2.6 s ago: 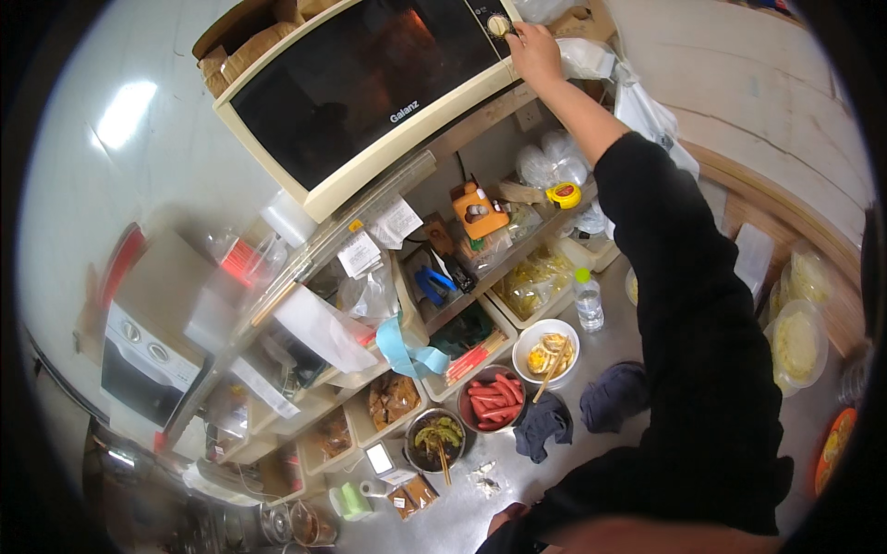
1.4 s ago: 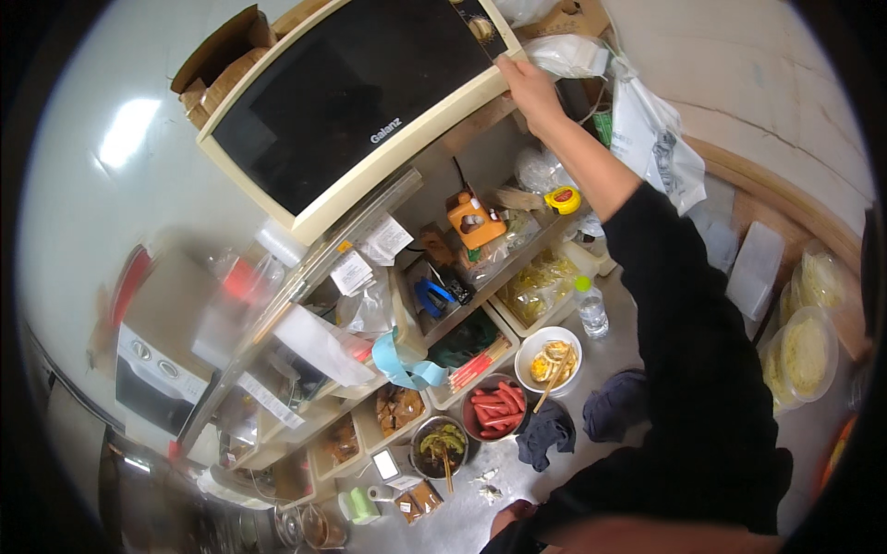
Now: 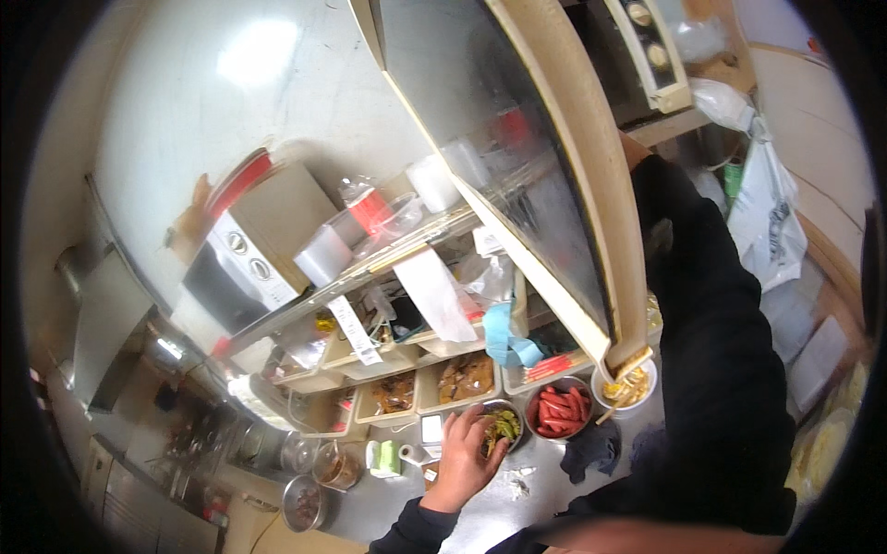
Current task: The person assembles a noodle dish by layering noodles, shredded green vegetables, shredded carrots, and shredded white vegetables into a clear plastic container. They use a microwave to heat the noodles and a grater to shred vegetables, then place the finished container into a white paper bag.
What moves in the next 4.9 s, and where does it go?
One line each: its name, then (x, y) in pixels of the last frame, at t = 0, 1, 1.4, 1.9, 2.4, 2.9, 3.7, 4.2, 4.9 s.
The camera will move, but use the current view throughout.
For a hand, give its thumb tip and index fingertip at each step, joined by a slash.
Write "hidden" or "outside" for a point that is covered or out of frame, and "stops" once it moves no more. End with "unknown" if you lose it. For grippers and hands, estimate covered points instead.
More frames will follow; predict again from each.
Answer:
clear plastic noodle container: hidden (497, 513) outside outside outside outside outside hidden hidden
clear round plastic lid: hidden (515, 508) (455, 553) outside (479, 479) hidden hidden hidden hidden
left hand: (506, 440)/(493, 418) (484, 506)/(509, 486) outside/(447, 546) outside outside outside unknown
right hand: (534, 87)/(536, 85) (559, 529)/(544, 518) outside/(472, 550) outside (482, 460)/(490, 441) outside outside unknown

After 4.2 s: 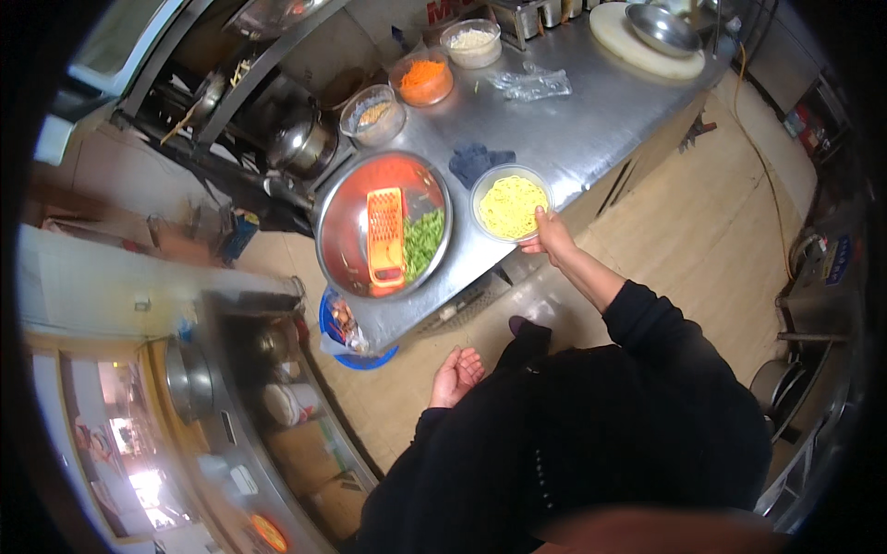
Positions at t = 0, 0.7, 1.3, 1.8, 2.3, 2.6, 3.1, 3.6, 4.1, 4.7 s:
clear plastic noodle container: (510, 205) (481, 143) stops
orange plastic grater: (385, 235) (385, 235) (385, 235) (385, 235) (386, 226) (393, 230) (342, 230) (336, 239) stops
handful of shredded green vegetables: hidden hidden hidden hidden hidden hidden hidden (422, 246) (415, 167) (469, 136)
left hand: (455, 348)/(470, 352) (444, 225)/(461, 226) (440, 158)/(436, 159) (428, 190)/(427, 192) (368, 249)/(362, 252) (382, 266)/(374, 266) (341, 262)/(333, 268) (339, 276)/(336, 281) (342, 284)/(342, 291) (340, 276)/(340, 281)
right hand: (537, 206)/(531, 215) (550, 82)/(557, 86) (437, 158)/(417, 152) (394, 157)/(361, 164) (395, 129)/(380, 146) (408, 203)/(400, 196) (426, 247)/(407, 246) (410, 250)/(399, 251) (410, 168)/(399, 172) (445, 120)/(439, 123)

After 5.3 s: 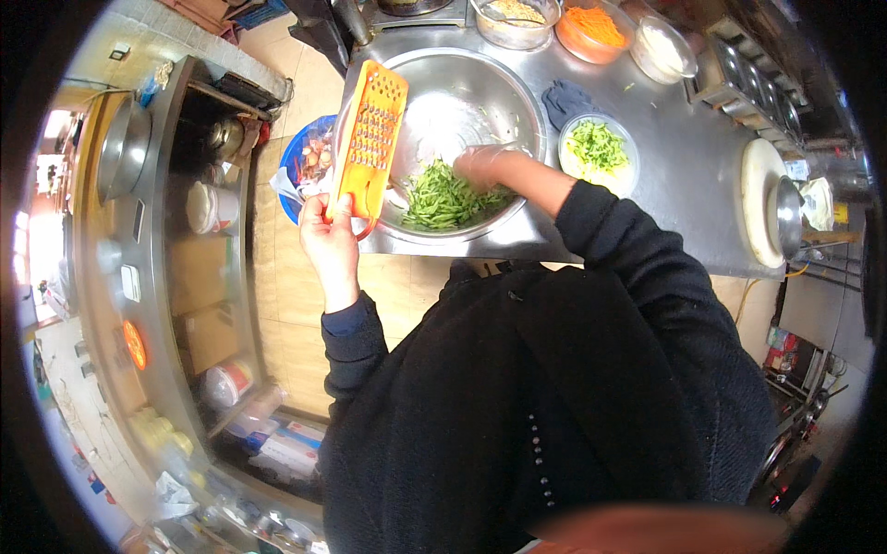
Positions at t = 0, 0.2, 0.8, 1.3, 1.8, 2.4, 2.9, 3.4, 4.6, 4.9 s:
orange plastic grater: (371, 141) (369, 143) (394, 126) (412, 123) (413, 129) (428, 147) (442, 147) stops
handful of shredded green vegetables: hidden (475, 172) (600, 129) (583, 117) (568, 108) stops
handful of shredded carrots: hidden hidden hidden hidden hidden hidden hidden (586, 29) (550, 133) (550, 147)
left hand: (344, 199)/(340, 205) (341, 197)/(336, 203) (360, 169)/(358, 173) (379, 162)/(373, 168) (382, 163)/(378, 167) (397, 175)/(381, 168) (487, 230)/(483, 231) (497, 251)/(493, 253) (529, 244)/(523, 242) (525, 247)/(520, 247)
right hand: (479, 192)/(476, 181) (473, 167)/(465, 159) (609, 140)/(595, 118) (586, 151)/(575, 130) (630, 123)/(625, 113) (612, 141)/(610, 145) (597, 35)/(603, 33) (589, 32)/(592, 31) (553, 143)/(553, 136) (565, 137)/(555, 123)

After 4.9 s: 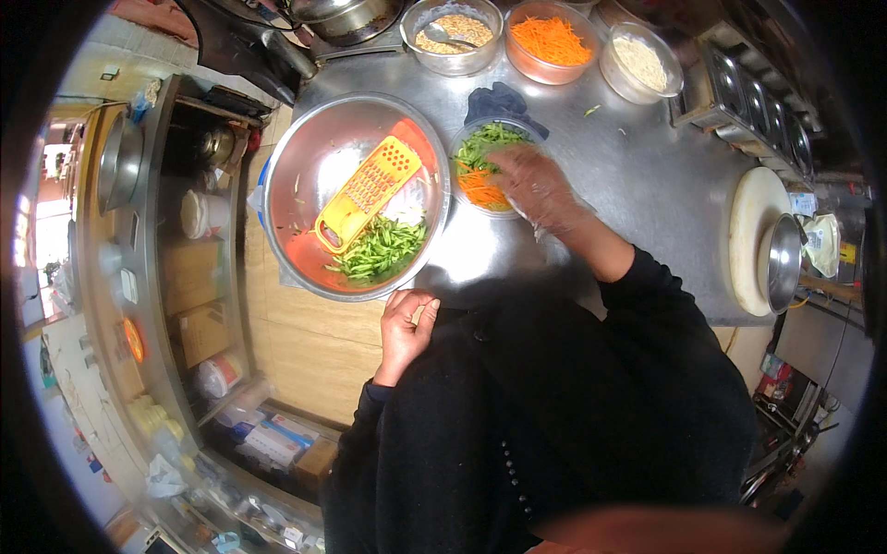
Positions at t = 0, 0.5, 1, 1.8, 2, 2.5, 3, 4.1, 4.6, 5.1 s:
handful of white shreds: hidden hidden (636, 67) (654, 50) (636, 59) (519, 185) stops
pinch of white shreds: hidden hidden hidden hidden hidden hidden hidden (656, 74) (656, 56) (526, 180)
left hand: (435, 302)/(430, 302) (428, 299)/(424, 299) (438, 290)/(433, 290) (441, 288)/(435, 287) (441, 289)/(435, 289) (443, 293)/(436, 292) (445, 292)/(438, 292) stops
right hand: (490, 183)/(483, 165) (606, 88)/(597, 86) (638, 73)/(638, 69) (663, 52)/(665, 51) (647, 68)/(645, 63) (548, 159)/(540, 143) (574, 142)/(567, 130) (661, 65)/(665, 65) (656, 55)/(657, 56) (551, 171)/(533, 155)

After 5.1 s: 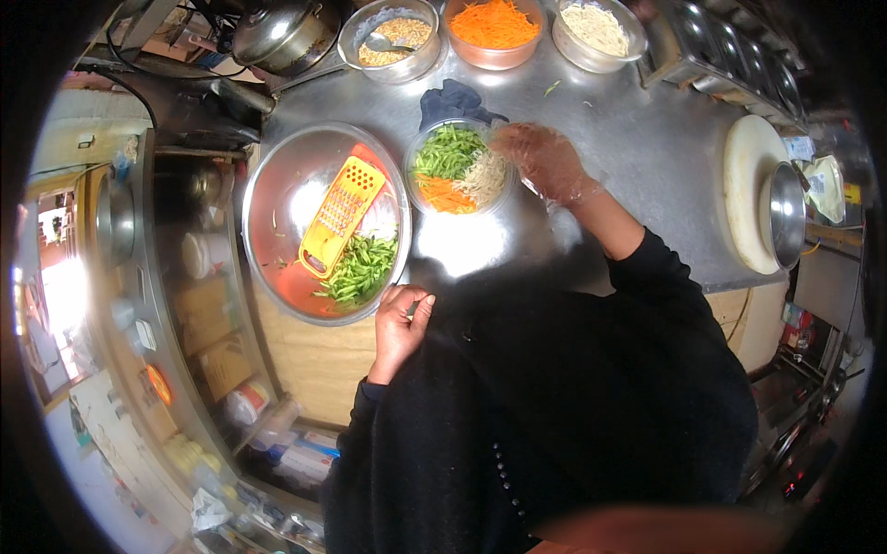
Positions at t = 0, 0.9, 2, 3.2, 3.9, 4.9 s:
clear plastic noodle container: (459, 169) (468, 179) (350, 467) (364, 535) (349, 531) (335, 532)
clear round plastic lid: hidden hidden outside (318, 536) (311, 540) (335, 532)
handful of shredded green vegetables: (448, 152) (448, 152) (339, 469) (361, 543) (346, 538) hidden
handful of shredded green vegetables: (455, 143) (455, 143) (333, 465) (358, 542) (345, 537) hidden
handful of shredded carrots: (445, 195) (445, 195) (363, 479) (368, 539) (349, 538) hidden
handful of white shreds: (480, 181) (480, 181) (353, 473) (354, 536) (338, 530) hidden
pinch of white shreds: (486, 168) (486, 168) (349, 463) (353, 533) (339, 527) hidden
left hand: (432, 299)/(425, 298) (457, 210)/(461, 213) (377, 461)/(378, 459) (382, 534)/(383, 525) (371, 543)/(373, 532) (353, 535)/(357, 534)
right hand: (514, 160)/(492, 148) (530, 137)/(513, 126) (289, 429)/(281, 427) (323, 509)/(322, 509) (301, 518)/(301, 516) (328, 526)/(331, 530)

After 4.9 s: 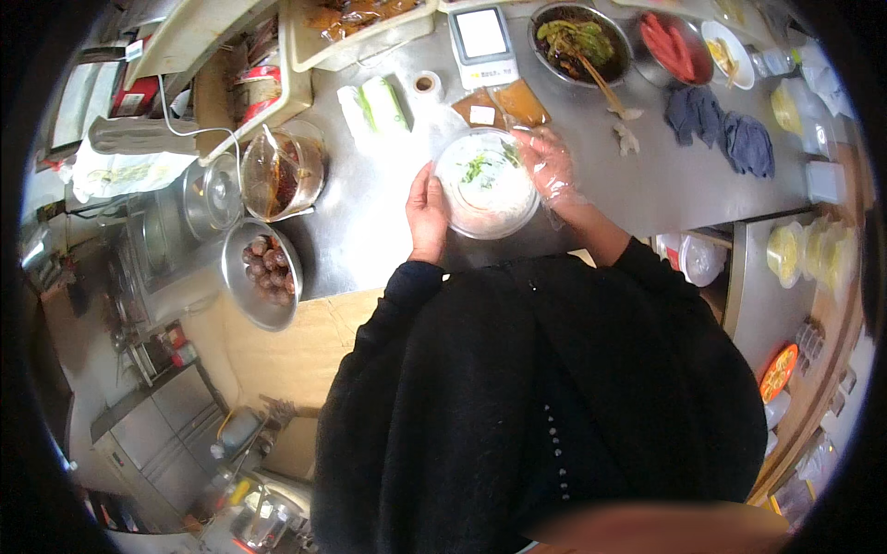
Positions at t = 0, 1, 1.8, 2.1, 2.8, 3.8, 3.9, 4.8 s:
left hand: (435, 180)/(432, 164) (529, 216)/(516, 144) unknown
right hand: (521, 148)/(513, 133) (575, 123)/(576, 110) (573, 94)/(570, 86) (556, 100)/(555, 92) (562, 102)/(561, 91) (594, 88)/(591, 81) (595, 91)/(594, 83) (575, 99)/(570, 89)

